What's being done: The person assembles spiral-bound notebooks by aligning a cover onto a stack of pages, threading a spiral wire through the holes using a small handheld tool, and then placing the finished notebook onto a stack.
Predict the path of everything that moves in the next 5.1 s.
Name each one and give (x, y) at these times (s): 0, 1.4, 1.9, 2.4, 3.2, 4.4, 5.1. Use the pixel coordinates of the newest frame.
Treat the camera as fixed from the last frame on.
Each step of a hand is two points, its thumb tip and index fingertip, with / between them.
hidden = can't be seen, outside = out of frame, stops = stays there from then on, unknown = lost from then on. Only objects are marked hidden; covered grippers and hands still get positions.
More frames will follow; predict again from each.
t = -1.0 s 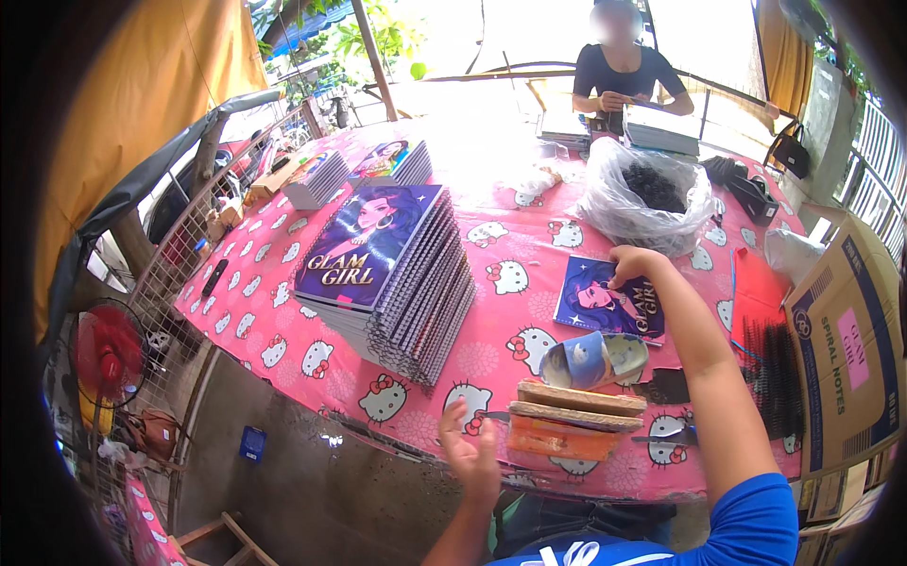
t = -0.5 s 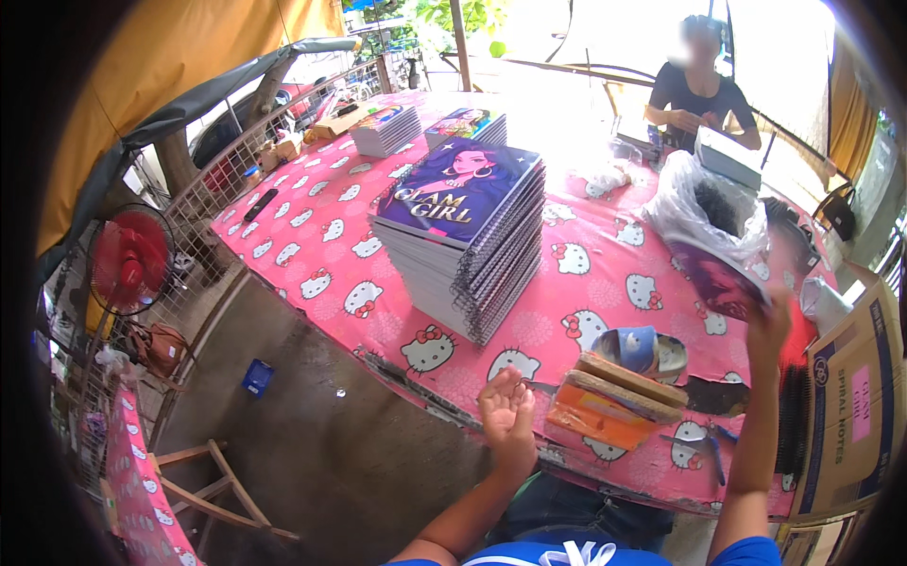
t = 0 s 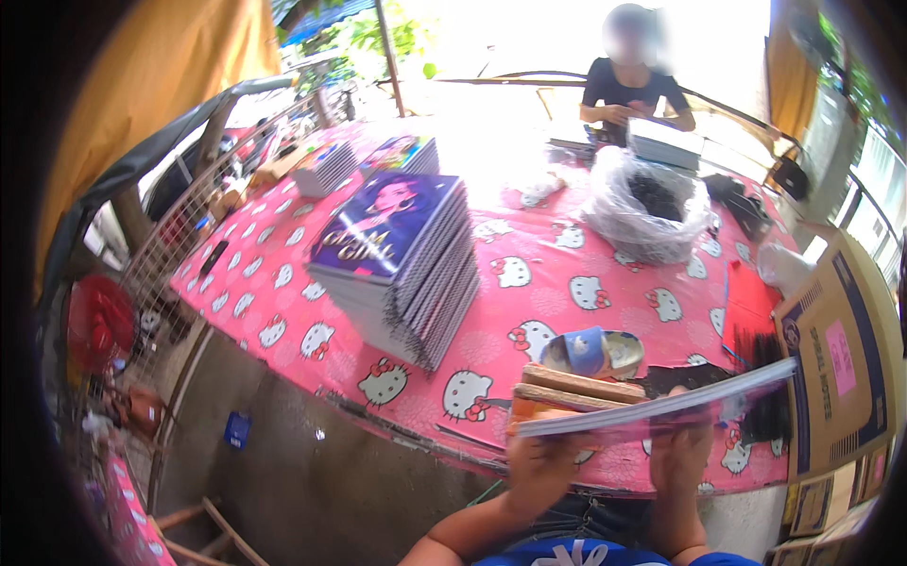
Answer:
purple Glam Girl notebook: (659, 409) (612, 384) (612, 384) (565, 373) (557, 371) (617, 389) (606, 388)
black spiral wire: hidden hidden hidden (681, 386) hidden (683, 395) (662, 395)
left hand: (585, 438)/(581, 418) (469, 370)/(463, 329) (598, 377)/(557, 334) (655, 399)/(657, 384) (714, 444)/(723, 416) (646, 405)/(644, 373) (637, 404)/(635, 388)
right hand: (683, 429)/(701, 388) (676, 402)/(694, 371) (741, 342)/(746, 342) (687, 404)/(691, 380) (681, 403)/(682, 386) (683, 404)/(688, 391) (667, 402)/(675, 392)

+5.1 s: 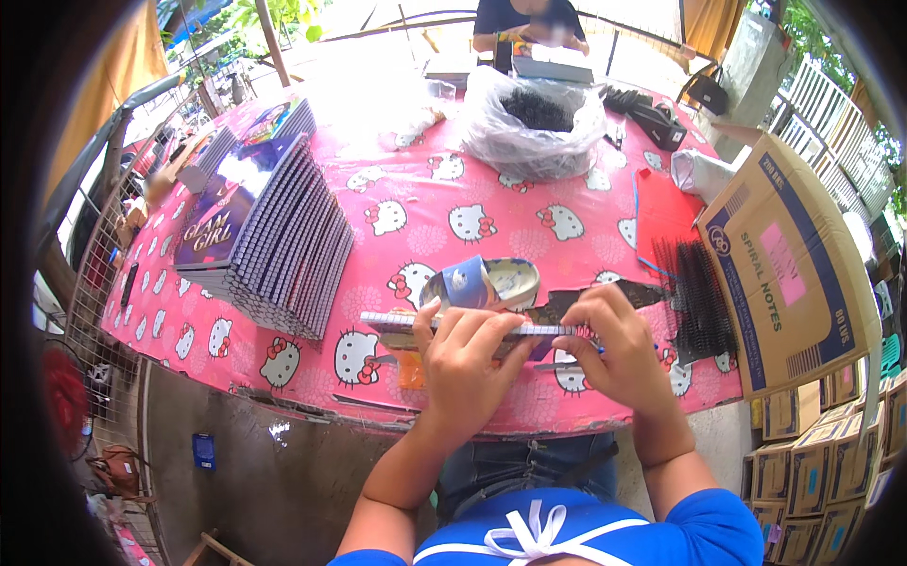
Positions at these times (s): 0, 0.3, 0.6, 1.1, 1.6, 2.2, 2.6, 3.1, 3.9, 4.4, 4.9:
purple Glam Girl notebook: (489, 328) (475, 333) (479, 331) (493, 333) (486, 329) (481, 328) (482, 318) (484, 325) (476, 338) (462, 337) (386, 122)
black spiral wire: (550, 330) (567, 340) (567, 340) (583, 346) (540, 327) (498, 329) (465, 310) (465, 320) (444, 339) (402, 286) (342, 204)
blue slide sandal: (480, 284) (480, 284) (480, 276) (603, 296) (536, 277) (498, 253) (432, 262) (451, 292) stops
left hand: (527, 342)/(518, 324) (533, 350)/(522, 333) (539, 349)/(520, 322) (528, 343)/(505, 319) (482, 333)/(453, 311) (429, 323)/(395, 299) (381, 316)/(375, 294) (387, 311)/(389, 298) (447, 340)/(450, 320) (445, 335)/(435, 321) (164, 298)/(157, 285)
right hand: (562, 335)/(569, 323) (543, 279)/(536, 264) (522, 295)/(523, 272) (576, 295)/(575, 263) (539, 287)/(538, 257) (495, 294)/(482, 261) (477, 283)/(461, 253) (535, 280)/(539, 236) (461, 340)/(468, 320) (462, 337)/(455, 319) (445, 36)/(432, 22)

